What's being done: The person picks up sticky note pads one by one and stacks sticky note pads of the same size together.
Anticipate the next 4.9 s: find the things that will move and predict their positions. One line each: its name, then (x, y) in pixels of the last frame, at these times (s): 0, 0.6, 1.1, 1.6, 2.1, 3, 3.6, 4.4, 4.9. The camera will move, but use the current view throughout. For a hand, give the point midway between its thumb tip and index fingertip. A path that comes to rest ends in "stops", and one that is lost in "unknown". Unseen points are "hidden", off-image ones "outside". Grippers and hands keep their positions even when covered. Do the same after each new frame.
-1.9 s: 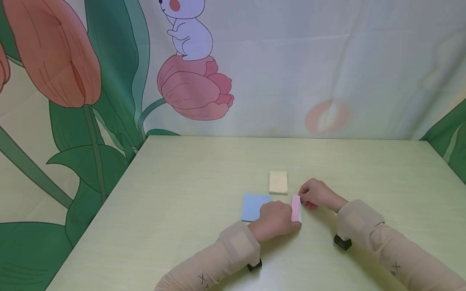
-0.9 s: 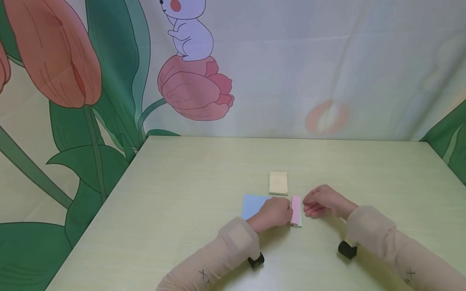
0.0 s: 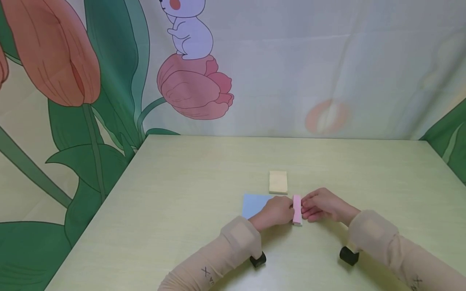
left hand: (279, 204) (279, 205) (274, 212) (277, 215) (278, 215) (281, 194) (284, 199) (277, 217) (278, 219)
right hand: (288, 198) (289, 197) (292, 213) (291, 215) (291, 216) (291, 191) (289, 193) (290, 182) (284, 183)

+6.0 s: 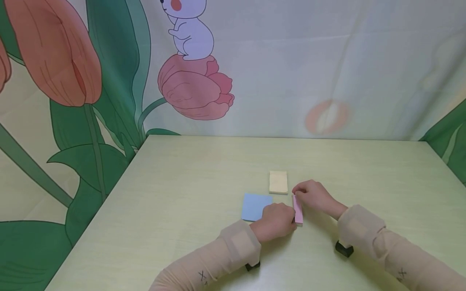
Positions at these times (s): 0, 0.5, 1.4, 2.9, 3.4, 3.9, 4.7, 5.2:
left hand: (280, 216) (280, 216) (278, 219) (277, 217) (277, 216) (278, 217) (276, 227) (276, 234)
right hand: (283, 187) (282, 188) (285, 187) (291, 210) (290, 211) (290, 211) (293, 217) (294, 224)

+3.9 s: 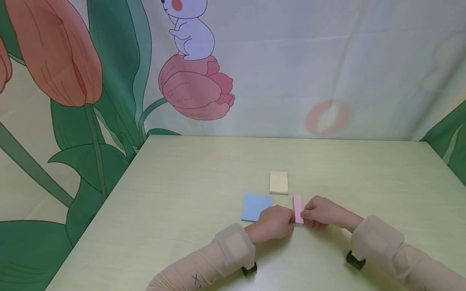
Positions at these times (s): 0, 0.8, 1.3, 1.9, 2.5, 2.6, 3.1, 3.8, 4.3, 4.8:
left hand: (278, 217) (277, 227) (276, 235) (275, 221) (248, 198) (246, 200) (238, 206) (238, 209) (239, 210) unknown
right hand: (290, 211) (294, 217) (295, 224) (294, 225) (275, 210) (274, 209) (270, 204) stops

